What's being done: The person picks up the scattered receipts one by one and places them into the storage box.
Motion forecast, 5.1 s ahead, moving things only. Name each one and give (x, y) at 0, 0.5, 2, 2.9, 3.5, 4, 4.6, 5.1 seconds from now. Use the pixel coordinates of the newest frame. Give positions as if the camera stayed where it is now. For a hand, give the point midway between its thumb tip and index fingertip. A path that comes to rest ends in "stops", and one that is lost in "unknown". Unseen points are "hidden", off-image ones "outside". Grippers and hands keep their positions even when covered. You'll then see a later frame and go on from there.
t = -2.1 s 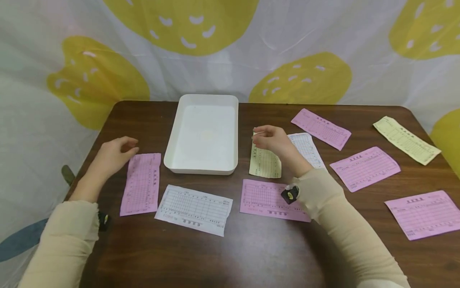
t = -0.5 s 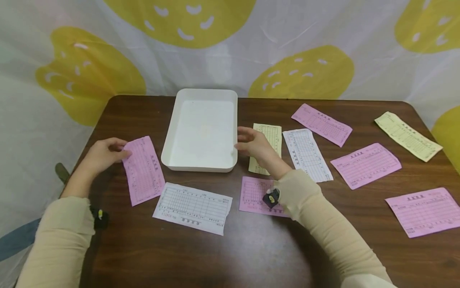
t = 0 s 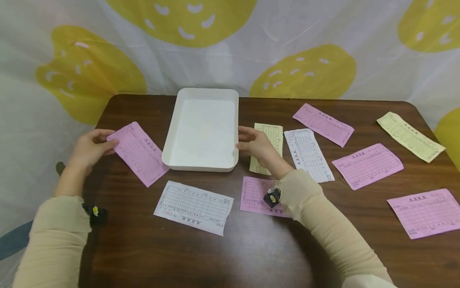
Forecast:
pink receipt: (140, 154) (126, 130) (169, 112) (200, 126) (207, 135) (206, 136) stops
left hand: (129, 137) (110, 125) (152, 108) (186, 117) (192, 121) (191, 122) (187, 120) (186, 119)

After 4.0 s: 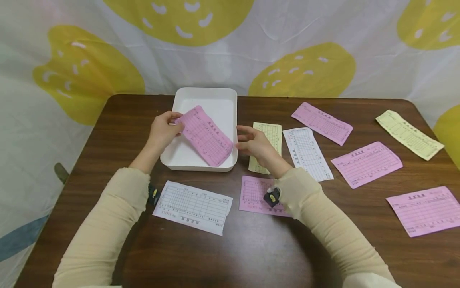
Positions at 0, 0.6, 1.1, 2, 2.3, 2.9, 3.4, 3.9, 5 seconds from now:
left hand: (189, 122) (186, 119) (184, 118) (169, 120) (160, 129) (161, 149) (169, 165) (175, 175) (179, 182)

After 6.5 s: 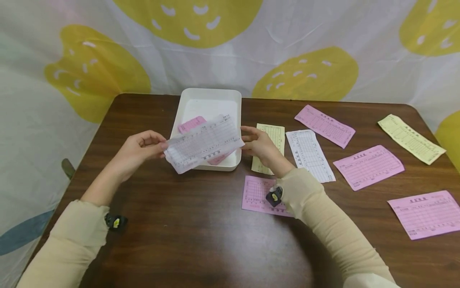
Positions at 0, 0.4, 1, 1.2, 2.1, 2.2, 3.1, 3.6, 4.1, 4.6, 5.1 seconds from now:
white receipt: (204, 143) (203, 121) (204, 122) (206, 124) (212, 130) (212, 130) (210, 140) stops
left hand: (175, 145) (177, 132) (183, 129) (186, 130) (194, 133) (194, 133) (191, 135) (176, 129) (178, 134) stops

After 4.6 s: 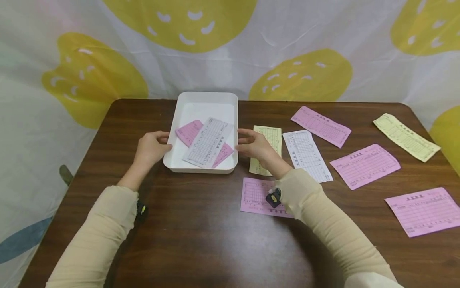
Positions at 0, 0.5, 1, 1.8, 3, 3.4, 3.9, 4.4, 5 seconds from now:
yellow receipt: (270, 142) (270, 142) (270, 142) (263, 149) (263, 129) (268, 106) (239, 116) (216, 135) (208, 140)
right hand: (240, 139) (248, 137) (276, 128) (277, 134) (282, 122) (289, 107) (263, 113) (239, 126) (232, 131)

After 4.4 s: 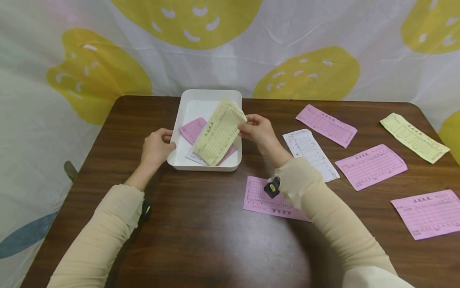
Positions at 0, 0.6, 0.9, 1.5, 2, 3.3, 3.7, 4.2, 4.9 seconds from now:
yellow receipt: (219, 133) (212, 138) (211, 140) (211, 140) (213, 141) (208, 141) stops
pink receipt: (262, 199) (262, 199) (262, 199) (262, 199) (262, 199) (262, 199) (262, 199) (286, 198) (281, 192)
right hand: (243, 125) (236, 129) (234, 130) (235, 128) (240, 127) (265, 155) (271, 166) (273, 174) (277, 174)

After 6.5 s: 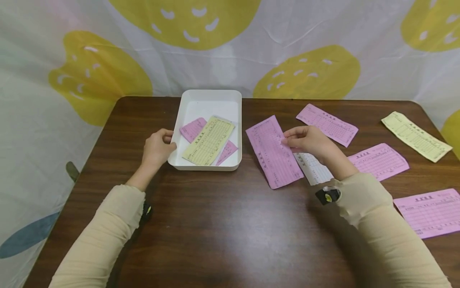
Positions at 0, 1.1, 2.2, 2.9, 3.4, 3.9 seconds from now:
pink receipt: (275, 152) (238, 112) (211, 133) (212, 139) (209, 142) (209, 142)
right hand: (283, 140) (253, 111) (227, 126) (229, 130) (240, 128) (278, 123)

